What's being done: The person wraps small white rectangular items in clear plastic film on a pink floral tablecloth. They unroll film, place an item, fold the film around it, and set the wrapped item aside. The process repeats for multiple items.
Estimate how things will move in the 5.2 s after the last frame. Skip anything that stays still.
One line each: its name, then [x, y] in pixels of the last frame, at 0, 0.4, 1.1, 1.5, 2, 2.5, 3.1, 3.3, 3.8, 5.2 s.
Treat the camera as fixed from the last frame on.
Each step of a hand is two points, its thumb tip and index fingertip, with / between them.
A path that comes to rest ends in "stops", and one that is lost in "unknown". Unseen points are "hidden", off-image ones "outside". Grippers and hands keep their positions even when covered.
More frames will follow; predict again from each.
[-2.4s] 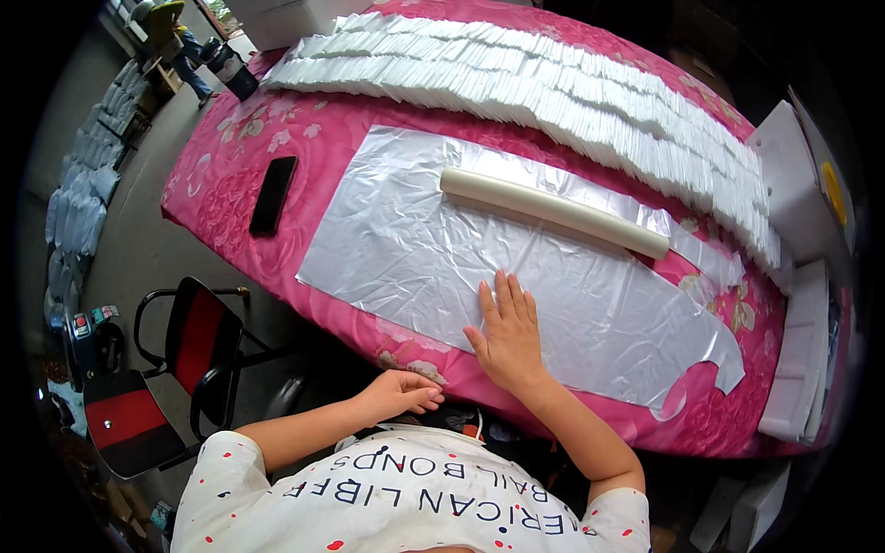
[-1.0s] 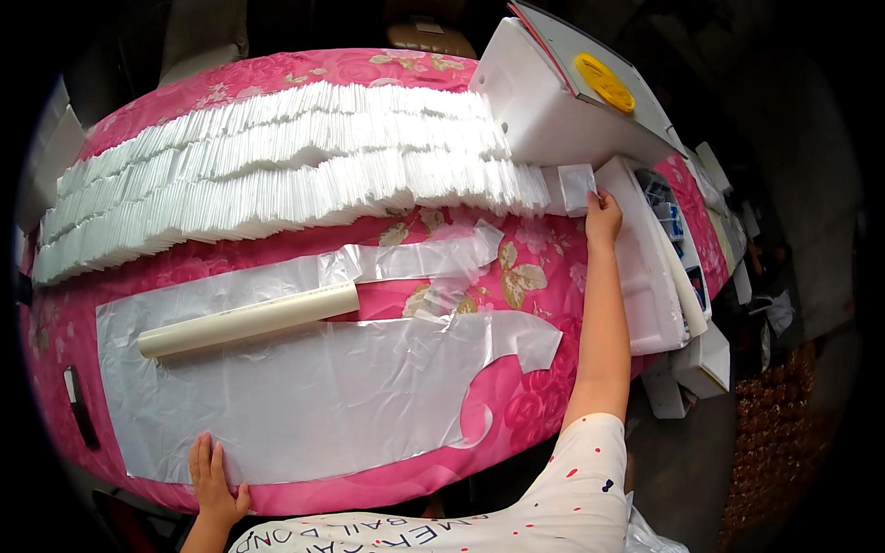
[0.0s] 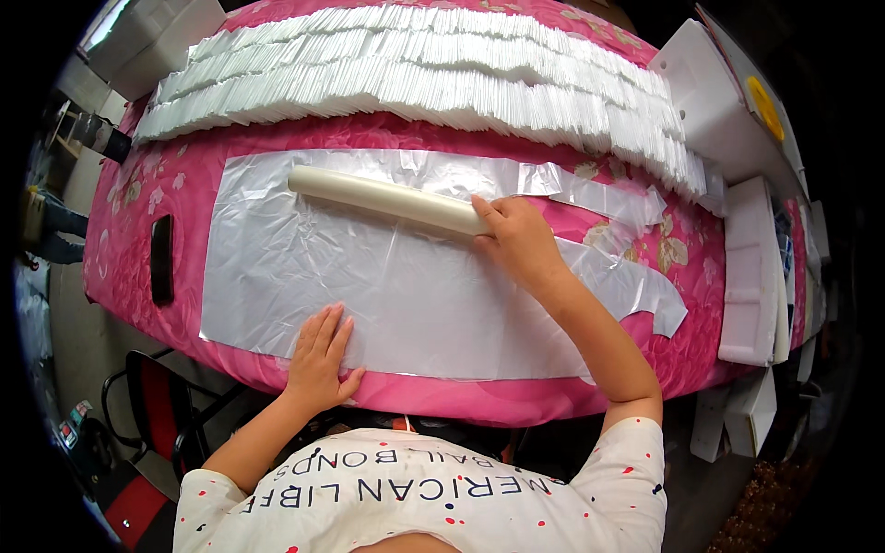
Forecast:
cream plastic pipe: [404, 202] [417, 279] [407, 279] [408, 276] [574, 272] [533, 319] [464, 320] [464, 319] [468, 322] [471, 326]
left hand: [357, 370]/[348, 320] [340, 339]/[326, 291] [296, 277]/[272, 233] [302, 280]/[275, 235] unknown
right hand: [476, 246]/[475, 203] [421, 360]/[454, 310] [669, 240]/[687, 231] [417, 289]/[434, 233] [568, 282]/[600, 240] [529, 340]/[563, 289] [634, 297]/[648, 272] [682, 314]/[702, 305] [574, 302]/[590, 267] [456, 418]/[476, 415]

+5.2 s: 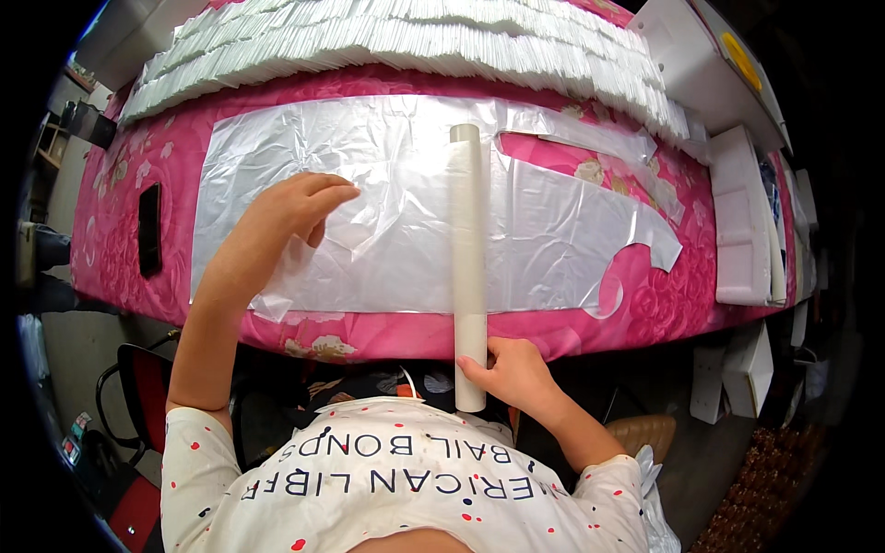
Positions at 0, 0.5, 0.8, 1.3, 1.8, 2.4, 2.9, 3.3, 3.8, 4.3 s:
cream plastic pipe: [469, 263] [470, 265] [475, 265] [471, 262] [471, 262] [471, 262] [471, 263] [454, 266] [273, 263] [217, 238]
translucent white plastic sheet: [408, 207] [391, 206] [393, 202] [393, 202] [396, 201] [383, 201] [371, 203] [370, 205] [286, 219] [226, 209]
left hand: [311, 224]/[342, 198] [147, 299]/[154, 286] [356, 239]/[383, 211] [447, 240]/[447, 189] [447, 243]/[446, 192] [455, 243]/[451, 188] [456, 242]/[444, 180] [380, 219]/[357, 151] [203, 271]/[191, 240] [243, 345]/[203, 310]
right hand: [461, 363]/[481, 361] [465, 364]/[480, 363] [468, 361]/[484, 362] [471, 228]/[488, 267] [628, 119]/[622, 108] [274, 196]/[281, 172] [456, 264]/[451, 225] [451, 293]/[439, 239] [300, 293]/[282, 259] [208, 267]/[195, 235]

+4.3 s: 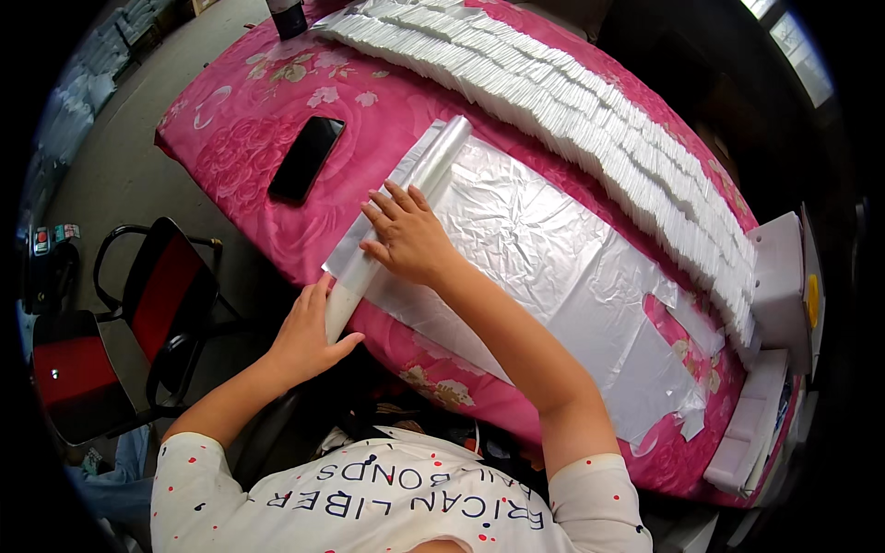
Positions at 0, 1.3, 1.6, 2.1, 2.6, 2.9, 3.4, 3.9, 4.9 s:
cream plastic pipe: [389, 224] [524, 323] [484, 362] [473, 367] [435, 410] [507, 400] [565, 352] [569, 352] [587, 322]
translucent white plastic sheet: [404, 200] [568, 303] [535, 350] [543, 360] [634, 361] [600, 358] [608, 338] [614, 346] [614, 346]
left hand: [353, 334]/[331, 275] [474, 366]/[469, 373] [444, 406]/[436, 404] [436, 412]/[429, 403] [412, 432]/[403, 423] [482, 414]/[493, 380] [507, 439]/[547, 394] [503, 444]/[543, 396] [501, 429]/[538, 414]
right hand: [364, 243]/[366, 202] [553, 299]/[545, 286] [654, 307]/[648, 300] [600, 318]/[596, 322] [695, 344]/[690, 348] [670, 318]/[664, 319] [631, 280]/[625, 275] [573, 370]/[586, 338] [596, 323]/[602, 295]

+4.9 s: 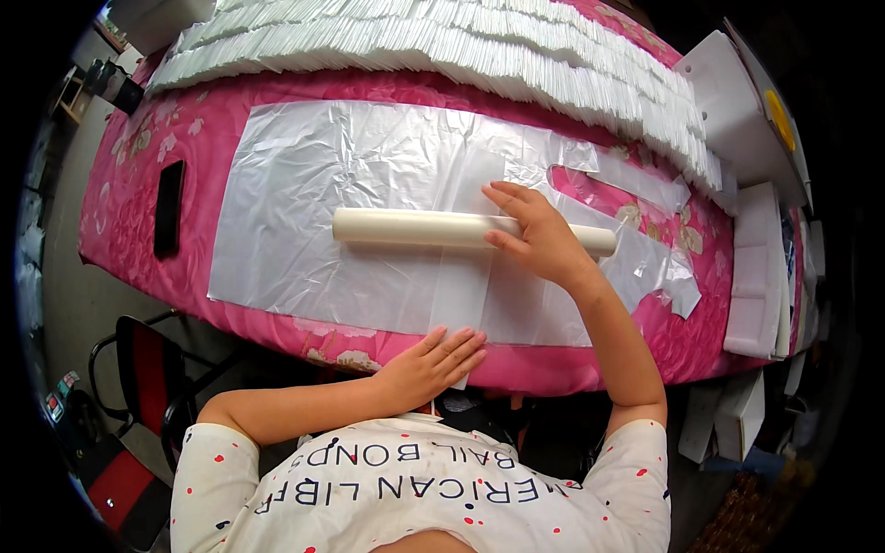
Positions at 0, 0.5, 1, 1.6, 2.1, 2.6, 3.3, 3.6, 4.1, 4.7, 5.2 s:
cream plastic pipe: [477, 231] [468, 211] [468, 211] [477, 223] [497, 171] stops
translucent white plastic sheet: [466, 263] [460, 248] [465, 256] [464, 261] [464, 261] [456, 340] [472, 256] [479, 240] [476, 243] [477, 259] [463, 318]
right hand: [495, 227]/[489, 192] [492, 169]/[487, 160] [495, 174]/[481, 159] [494, 250]/[475, 216] [516, 191]/[497, 157] [479, 327]/[456, 303] [484, 268]/[483, 277] [481, 259]/[491, 279] [488, 274]/[488, 238] [506, 261]/[483, 240] [486, 319]/[473, 306]

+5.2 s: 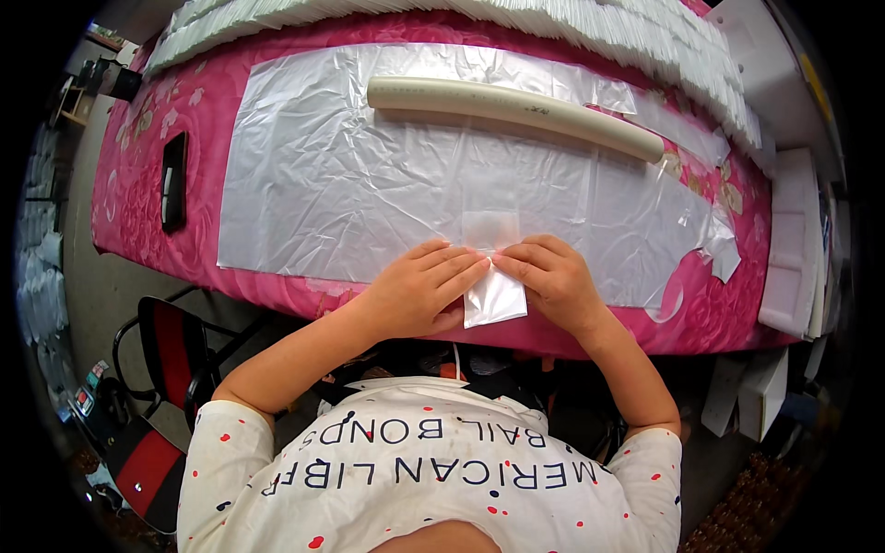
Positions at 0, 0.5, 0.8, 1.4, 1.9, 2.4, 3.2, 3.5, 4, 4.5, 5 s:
translucent white plastic sheet: [492, 272] [489, 208] [496, 208] [498, 210] [497, 251] [494, 302] [758, 156] [761, 154] [757, 150] [759, 152] [763, 159]
left hand: [462, 305]/[490, 261] [466, 225]/[444, 171] [501, 247]/[498, 170] [514, 269]/[487, 174] [365, 333]/[376, 335] [425, 322]/[433, 283] [383, 308]/[364, 256] [383, 310]/[366, 255] [390, 307]/[370, 255] [391, 307]/[376, 251] [393, 299]/[385, 242]
right hand: [518, 273]/[504, 258] [509, 216]/[513, 233] [507, 213]/[517, 234] [524, 237]/[539, 217] [373, 293]/[382, 226] [511, 290]/[513, 284] [763, 170]/[768, 167] [766, 164]/[764, 166] [764, 145]/[764, 155] [776, 150]/[780, 159] [787, 186]/[766, 175]

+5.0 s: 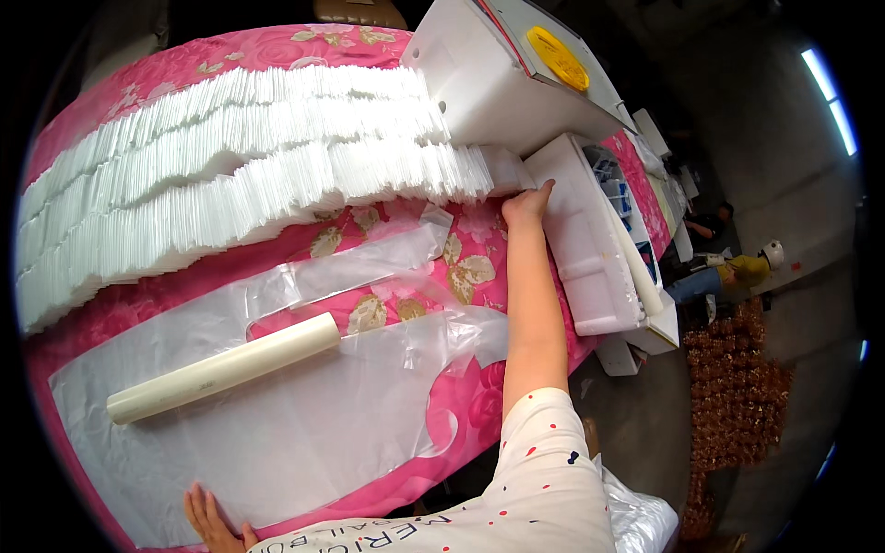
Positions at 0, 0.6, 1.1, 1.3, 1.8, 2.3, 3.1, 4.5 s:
cream plastic pipe: [221, 371] [221, 371] [241, 415] [270, 472] [473, 380] [286, 490] [284, 444] hidden
left hand: [244, 524]/[206, 492] [241, 514]/[203, 485] [238, 510]/[197, 484] [232, 507]/[198, 487] [241, 502]/[205, 482] [264, 505]/[226, 475] [300, 446]/[265, 390] unknown
right hand: [554, 180]/[526, 179] [262, 339]/[257, 279] [285, 431]/[249, 375] [299, 494]/[261, 436] [455, 384]/[490, 328] [298, 510]/[286, 450] [459, 260]/[478, 235] [493, 318]/[500, 298]

